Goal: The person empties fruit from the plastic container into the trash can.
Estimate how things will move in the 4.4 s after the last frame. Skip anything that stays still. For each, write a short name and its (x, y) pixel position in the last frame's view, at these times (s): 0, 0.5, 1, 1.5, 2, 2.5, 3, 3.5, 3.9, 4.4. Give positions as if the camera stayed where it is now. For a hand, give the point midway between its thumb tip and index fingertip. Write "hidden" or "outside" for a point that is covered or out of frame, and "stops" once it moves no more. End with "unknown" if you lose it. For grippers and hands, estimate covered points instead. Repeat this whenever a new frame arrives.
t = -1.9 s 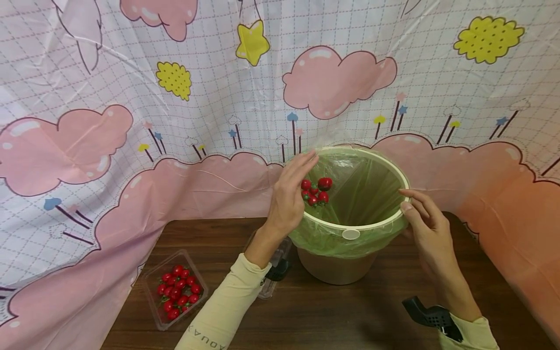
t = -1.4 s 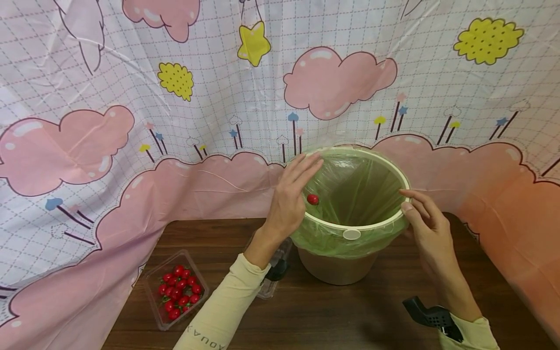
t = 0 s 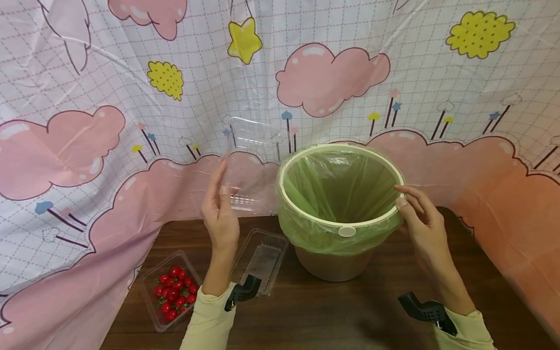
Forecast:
clear plastic container: (252, 167) (239, 196) (232, 215) (221, 222) (220, 229) (222, 236) stops
left hand: (231, 175) (218, 202) (213, 217) (205, 226) (206, 230) (211, 233) (212, 235) stops

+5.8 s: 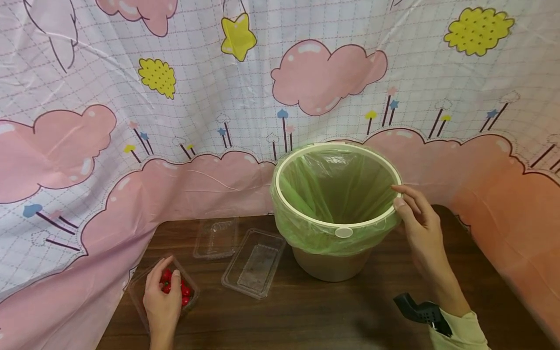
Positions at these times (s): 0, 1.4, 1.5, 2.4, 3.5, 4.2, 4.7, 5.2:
clear plastic container: (162, 293) (162, 294) (162, 294) (166, 296) (174, 282) (194, 258) (208, 229) (223, 199)
red cherry tomatoes: (173, 290) (167, 298) (167, 297) (167, 301) (174, 287) (191, 259) (204, 231) (220, 202)
left hand: (181, 262) (157, 302) (158, 303) (149, 305) (153, 286) (170, 254) (180, 227) (195, 195)

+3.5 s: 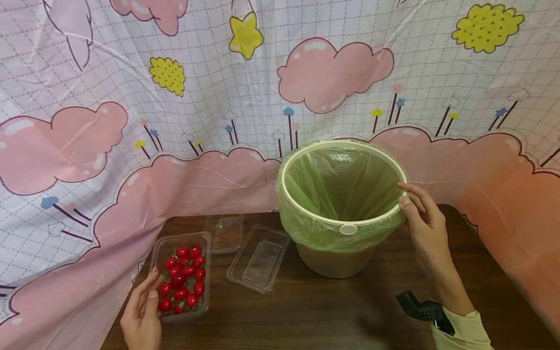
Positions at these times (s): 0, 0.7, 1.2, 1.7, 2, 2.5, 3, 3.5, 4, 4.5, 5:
clear plastic container: (181, 275) (201, 252) (214, 224) (229, 195) (246, 176) (267, 159) (292, 144) (308, 148) (313, 151) stops
red cherry tomatoes: (181, 280) (198, 253) (211, 226) (226, 198) (242, 180) (263, 166) (294, 148) (308, 153) (313, 156) (314, 184) (313, 188)
left hand: (161, 278) (178, 248) (188, 221) (203, 190) (218, 172) (238, 155) (272, 138) (291, 143) (300, 151) (304, 154) (307, 156)

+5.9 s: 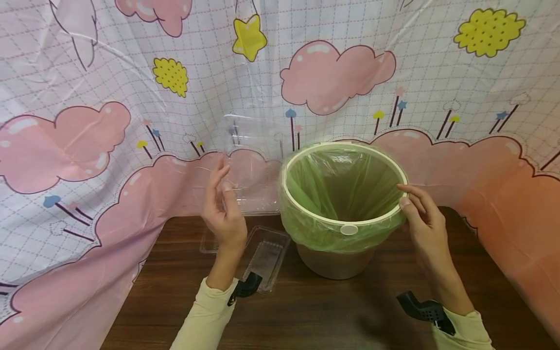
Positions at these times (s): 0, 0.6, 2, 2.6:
clear plastic container: (251, 167) (222, 210) (180, 280) (189, 286)
left hand: (233, 176) (201, 215) (165, 291) (176, 297)

